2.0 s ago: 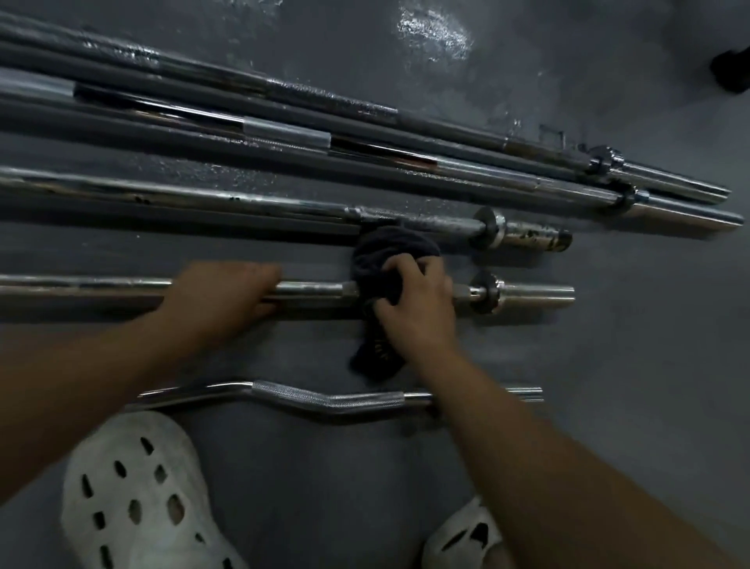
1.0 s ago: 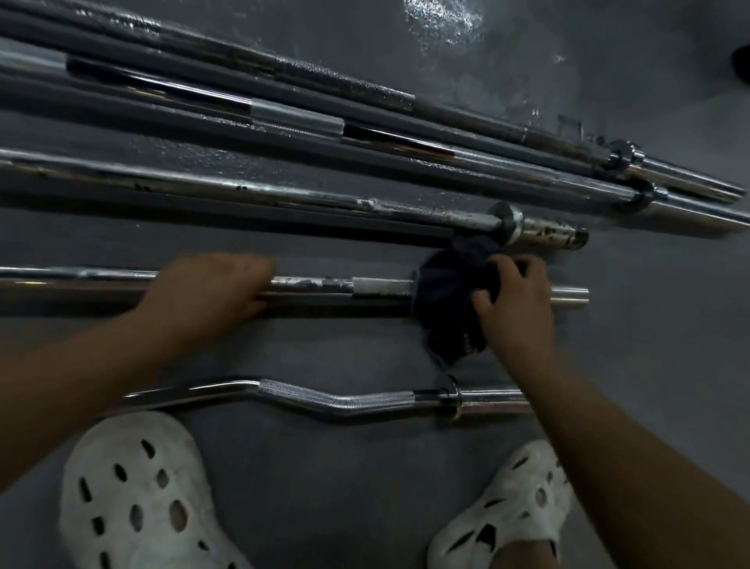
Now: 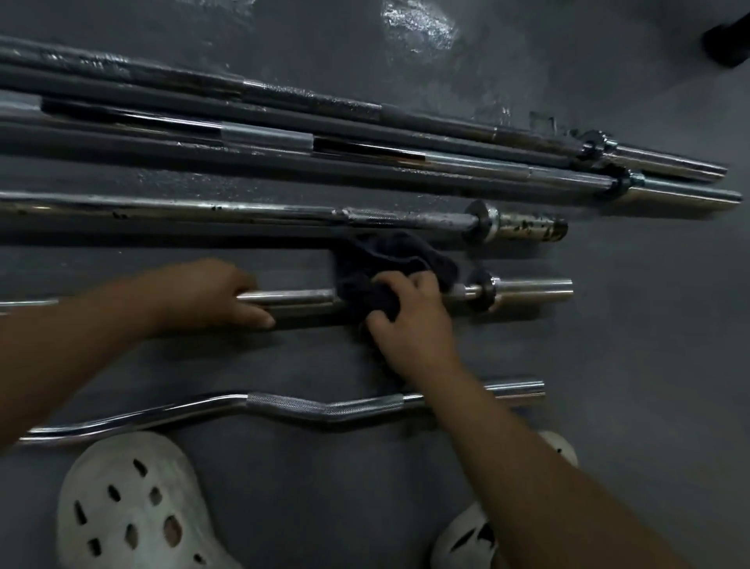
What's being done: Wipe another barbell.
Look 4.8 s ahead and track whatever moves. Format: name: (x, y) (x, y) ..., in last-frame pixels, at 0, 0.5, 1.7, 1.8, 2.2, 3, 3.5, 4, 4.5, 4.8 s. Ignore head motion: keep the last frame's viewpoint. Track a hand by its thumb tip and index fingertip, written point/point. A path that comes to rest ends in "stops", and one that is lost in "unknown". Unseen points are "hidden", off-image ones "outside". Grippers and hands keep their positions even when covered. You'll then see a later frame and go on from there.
dark cleaning cloth: (381, 272) (403, 262) (368, 262) (344, 277) (437, 279) (449, 299) (428, 311) (372, 328) (361, 326) (396, 295)
short straight chrome barbell: (170, 302) (167, 302) (163, 304) (161, 302) (164, 300) (169, 306) (166, 307) (154, 281) (149, 294) (144, 298)
left hand: (276, 325)/(244, 304) (265, 315)/(240, 295) (274, 326)/(242, 314) (263, 316)/(236, 296) (269, 317)/(236, 294) (265, 328)/(228, 303) (260, 319)/(221, 300) (258, 289)/(229, 277) (260, 300)/(229, 286) (257, 305)/(233, 291)
right hand: (377, 308)/(379, 274) (367, 295)/(386, 269) (352, 305)/(357, 281) (369, 307)/(354, 288) (434, 295)/(475, 251) (474, 303)/(489, 276) (412, 334)/(442, 328) (436, 281)/(446, 284) (378, 292)/(423, 271) (443, 282)/(458, 254)

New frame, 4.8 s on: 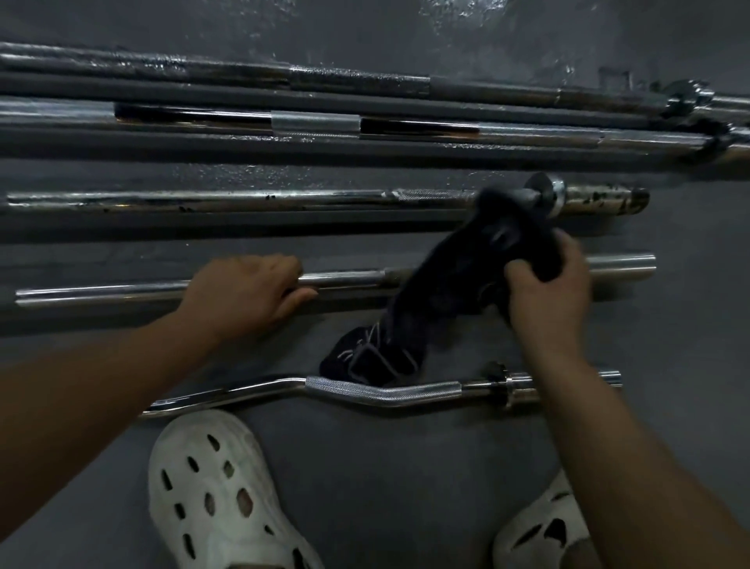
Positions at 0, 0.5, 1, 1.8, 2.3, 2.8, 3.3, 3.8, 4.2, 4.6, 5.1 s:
dark cleaning cloth: (451, 279) (449, 289) (459, 284) (451, 290) (435, 288) (434, 283) (437, 283) (427, 275) (422, 287) (444, 263) (418, 260)
short straight chrome barbell: (211, 286) (212, 298) (218, 285) (226, 294) (236, 287) (233, 285) (234, 288) (232, 289) (240, 273) (231, 282) (249, 278)
left hand: (313, 292)/(288, 279) (290, 314)/(290, 288) (313, 298)/(293, 284) (307, 306)/(278, 286) (312, 300)/(287, 298) (305, 302)/(281, 289) (306, 307)/(280, 287) (322, 299)/(309, 276) (341, 290)/(307, 277) (329, 289)/(309, 271) (328, 293)/(309, 280)
right hand: (504, 263)/(520, 232) (509, 294)/(517, 260) (518, 268)/(540, 236) (489, 305)/(509, 268) (454, 294)/(477, 260) (473, 264)/(472, 239) (452, 277)/(492, 264) (415, 282)/(459, 256) (428, 255)/(460, 244) (453, 268)/(474, 241) (424, 269)/(435, 244)

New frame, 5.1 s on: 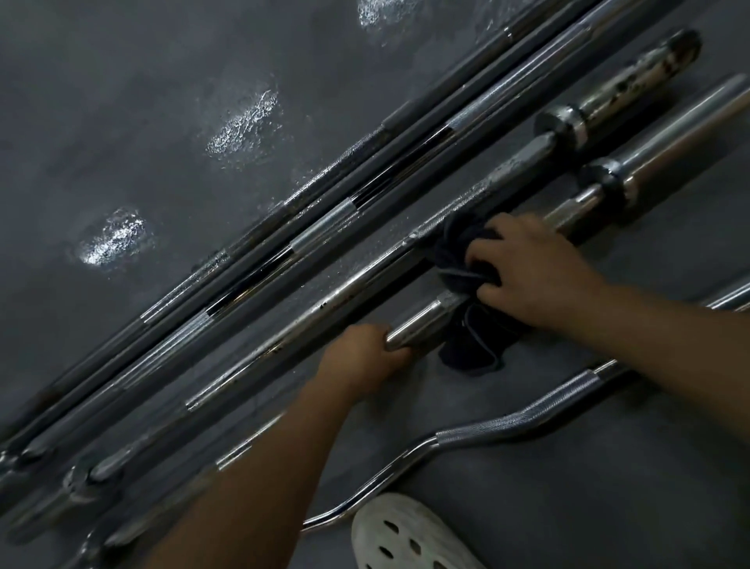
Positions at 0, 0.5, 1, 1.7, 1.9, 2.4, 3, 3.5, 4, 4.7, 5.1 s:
dark cleaning cloth: (466, 279) (473, 282) (477, 336) (544, 403) (525, 362) (539, 266) (454, 288) (484, 284) (523, 268) (390, 335) (401, 345)
short straight chrome barbell: (346, 373) (334, 386) (325, 426) (325, 426) (325, 426) (332, 387) (341, 374) (330, 381) (336, 386) (329, 385) (344, 374)
left hand: (411, 350)/(390, 347) (386, 363)/(376, 351) (299, 435)/(281, 394) outside/(243, 529) (274, 565)/(229, 480) (396, 369)/(387, 341) (421, 341)/(398, 341) (413, 339)/(388, 335) (421, 346)/(387, 342) (388, 373)/(378, 348) (328, 412)/(312, 390)
right hand: (476, 285)/(474, 255) (493, 300)/(484, 266) (494, 316)/(489, 283) (563, 359)/(562, 331) (535, 333)/(526, 294) (543, 243)/(548, 214) (468, 317)/(454, 286) (515, 253)/(499, 224) (530, 257)/(532, 222) (404, 353)/(386, 316) (409, 356)/(394, 318)

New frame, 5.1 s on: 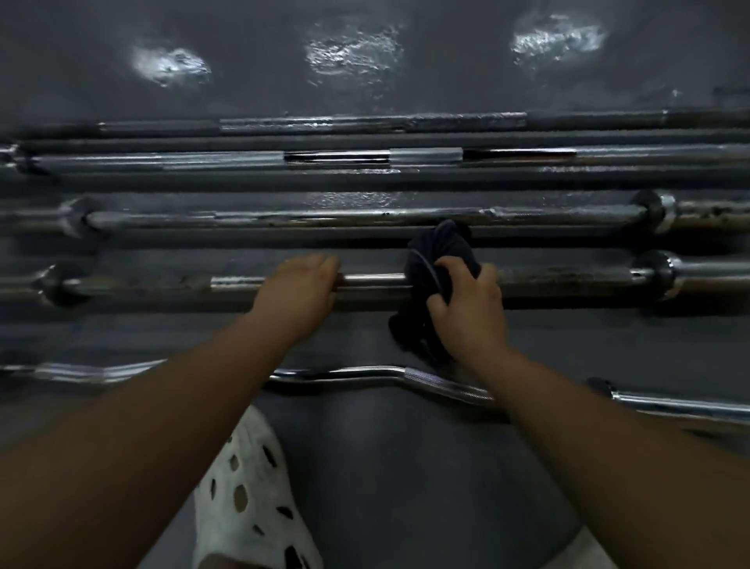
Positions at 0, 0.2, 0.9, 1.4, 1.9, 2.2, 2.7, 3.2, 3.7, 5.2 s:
dark cleaning cloth: (431, 282) (443, 291) (443, 285) (439, 277) (375, 258) (411, 271) (363, 264) (309, 263) (367, 278) (307, 266)
short straight chrome barbell: (357, 282) (364, 285) (360, 282) (368, 284) (336, 297) (346, 294) (341, 279) (333, 275) (336, 281) (338, 282)
left hand: (334, 296)/(332, 271) (331, 298)/(327, 256) (312, 296)/(315, 259) (322, 291)/(313, 274) (314, 300)/(319, 280) (311, 299)/(304, 281) (307, 284)/(289, 274) (292, 294)/(296, 279) (282, 292)/(269, 274) (291, 301)/(289, 288)
right hand: (433, 293)/(440, 259) (461, 271)/(468, 241) (457, 275)/(464, 248) (447, 275)/(456, 246) (352, 290)/(362, 263) (406, 282)/(420, 263) (361, 277)/(372, 249) (309, 289)/(314, 256) (392, 283)/(400, 248) (310, 306)/(317, 276)

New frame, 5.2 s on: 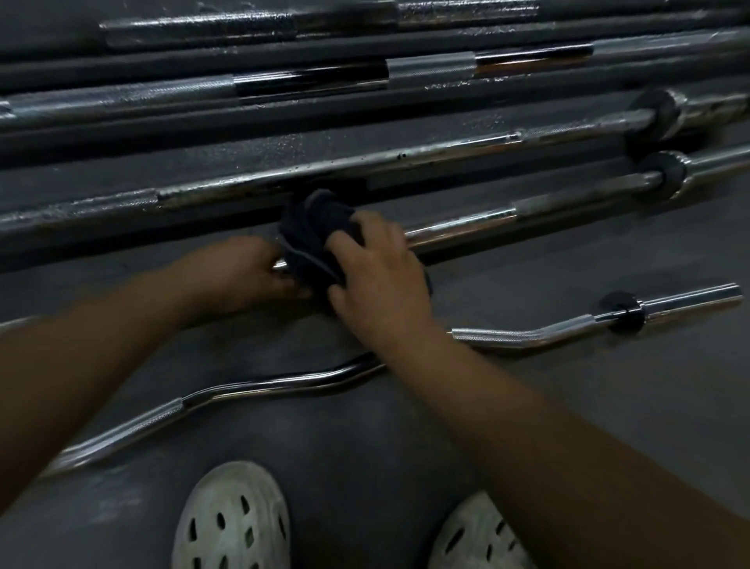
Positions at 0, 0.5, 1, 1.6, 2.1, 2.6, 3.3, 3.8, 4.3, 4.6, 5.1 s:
dark cleaning cloth: (319, 244) (368, 245) (457, 239) (350, 263) (410, 254) (420, 252) (389, 265) (387, 261) (322, 251) (398, 257) (308, 255)
short straight chrome barbell: (346, 251) (340, 253) (342, 253) (339, 255) (336, 257) (341, 252) (320, 256) (324, 256) (327, 253) (332, 253) (342, 251)
left hand: (306, 292)/(290, 273) (295, 283)/(270, 262) (290, 289)/(262, 273) (275, 290)/(240, 271) (278, 298)/(251, 284) (286, 303)/(257, 298) (246, 297)/(192, 288) (259, 297)/(223, 284) (251, 297)/(217, 291) (249, 301)/(211, 291) (223, 316)/(191, 306)
right hand: (336, 294)/(336, 255) (406, 255)/(408, 224) (475, 241)/(485, 216) (364, 265)/(362, 215) (450, 247)/(461, 204) (432, 247)/(449, 221) (418, 242)/(426, 177) (404, 254)/(411, 211) (329, 271)/(324, 226) (412, 253)/(423, 209) (322, 271)/(316, 225)

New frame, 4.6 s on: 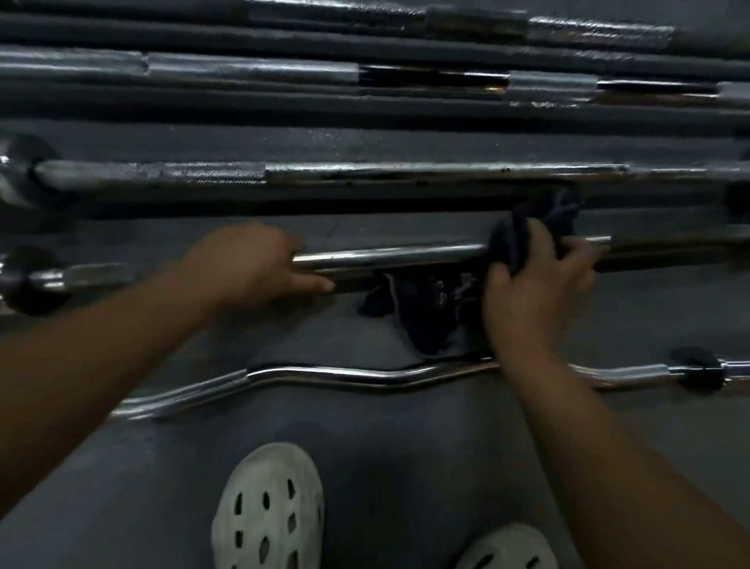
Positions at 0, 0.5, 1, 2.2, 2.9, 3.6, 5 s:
dark cleaning cloth: (480, 270) (395, 253) (292, 247) (336, 248) (435, 278) (451, 280) (515, 271)
short straight chrome barbell: (416, 255) (431, 254) (432, 254) (424, 249) stops
left hand: (329, 287)/(290, 270) (304, 297)/(272, 282) (279, 274)/(268, 254) (310, 271)/(277, 262) (317, 278)/(271, 268) (319, 283)/(286, 264) (354, 279)/(325, 258)
right hand: (497, 269)/(517, 226) (407, 271)/(410, 224) (290, 295)/(277, 235) (337, 288)/(328, 226) (445, 277)/(463, 223) (481, 290)/(492, 226) (521, 281)/(548, 224)

